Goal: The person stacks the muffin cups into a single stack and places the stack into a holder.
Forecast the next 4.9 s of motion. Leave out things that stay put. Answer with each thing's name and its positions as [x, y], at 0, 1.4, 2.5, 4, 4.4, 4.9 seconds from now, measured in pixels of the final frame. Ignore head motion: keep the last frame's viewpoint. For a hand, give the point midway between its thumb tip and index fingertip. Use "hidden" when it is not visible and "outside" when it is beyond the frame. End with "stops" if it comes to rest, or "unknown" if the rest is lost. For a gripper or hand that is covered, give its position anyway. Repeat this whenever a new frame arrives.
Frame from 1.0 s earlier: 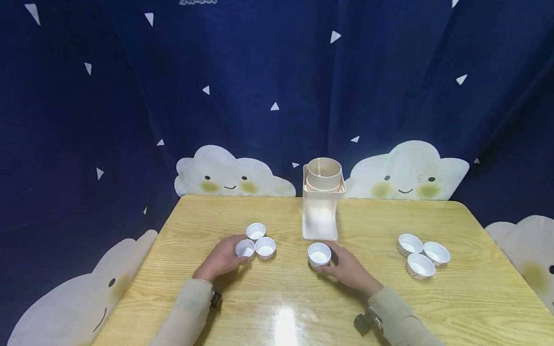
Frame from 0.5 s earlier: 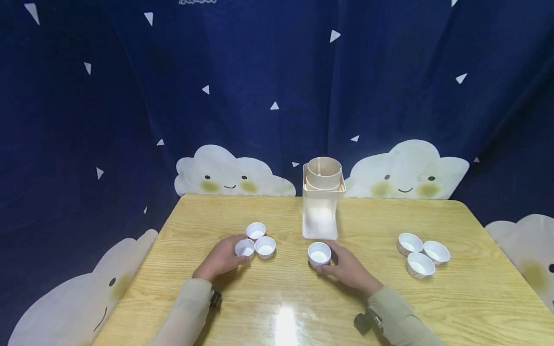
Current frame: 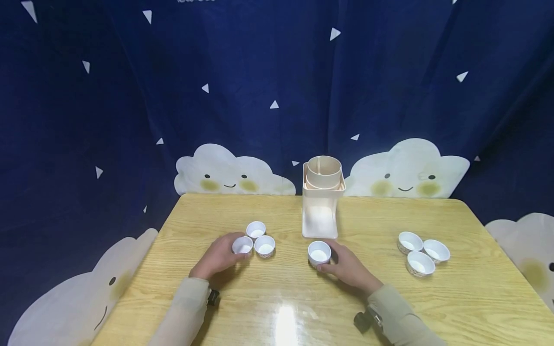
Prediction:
white paper muffin cup: [242, 246] [253, 236] [281, 230] [316, 241] [318, 242] [319, 248]
left hand: [250, 246] [260, 234] [288, 228] [322, 239] [324, 241] [324, 246]

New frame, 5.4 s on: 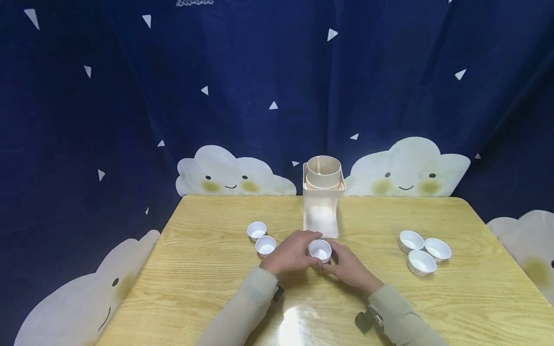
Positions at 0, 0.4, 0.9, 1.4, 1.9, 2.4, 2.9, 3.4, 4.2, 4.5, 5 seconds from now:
left hand: [324, 248] [316, 246] [298, 245] [289, 240] [277, 237] [272, 236] [272, 240] [274, 243] [273, 248] [272, 246] [273, 242]

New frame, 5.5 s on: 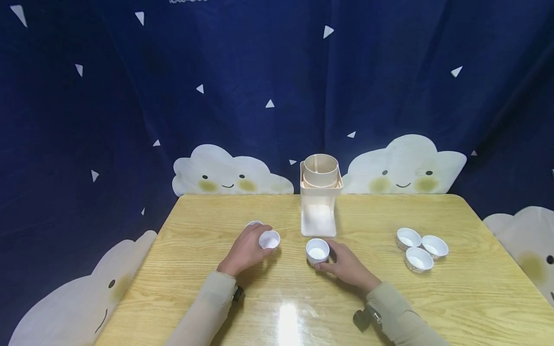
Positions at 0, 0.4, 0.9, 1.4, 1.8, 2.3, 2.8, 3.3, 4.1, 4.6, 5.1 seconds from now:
white paper muffin cup: [269, 240] [273, 238] [279, 237] [289, 237] [301, 236] [309, 240] [313, 239] [318, 242] [317, 248] stops
left hand: [276, 239] [280, 238] [286, 236] [296, 236] [308, 235] [315, 239] [320, 239] [324, 242] [322, 243] [314, 241] [302, 240]

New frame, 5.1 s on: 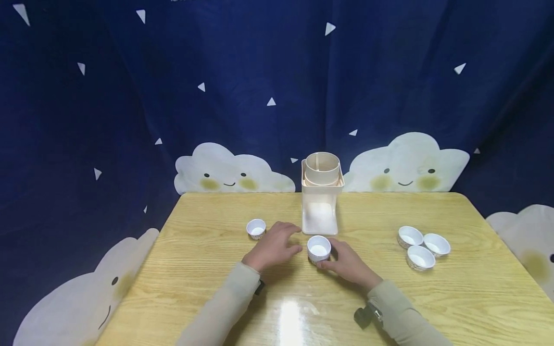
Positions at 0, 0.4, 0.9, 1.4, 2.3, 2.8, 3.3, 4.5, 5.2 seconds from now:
white paper muffin cup: [255, 229] [255, 229] [255, 229] [255, 229] [256, 228] [256, 228] [256, 229] [266, 228] [271, 227]
left hand: [304, 238] [293, 234] [281, 229] [266, 223] [260, 225] [263, 230] [262, 231] [274, 233] [279, 230]

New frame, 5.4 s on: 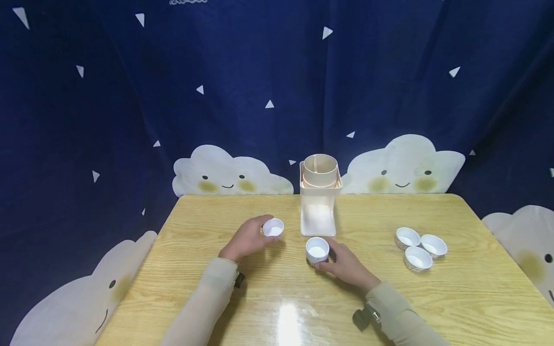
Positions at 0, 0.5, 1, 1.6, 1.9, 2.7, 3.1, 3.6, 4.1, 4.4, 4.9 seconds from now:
white paper muffin cup: [273, 229] [283, 230] [293, 229] [306, 230] [311, 236] [314, 242] [316, 243] [317, 249] stops
left hand: [280, 231] [289, 229] [300, 231] [312, 232] [317, 236] [319, 241] [318, 240] [315, 240] [312, 241] stops

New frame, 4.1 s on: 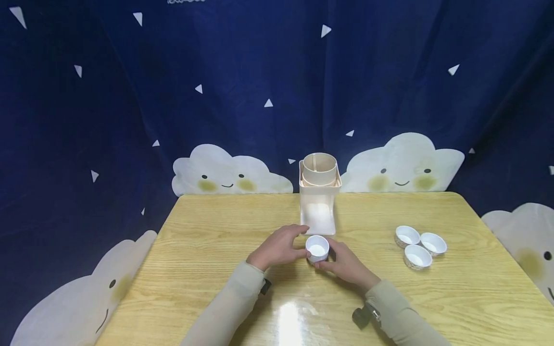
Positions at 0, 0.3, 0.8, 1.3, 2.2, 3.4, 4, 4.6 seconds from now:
left hand: [311, 240] [311, 239] [309, 239] [309, 240] [321, 243] [324, 251] stops
right hand: [315, 252] [316, 252] [319, 249] [329, 245] [333, 243] [349, 240] [378, 236] [415, 241]

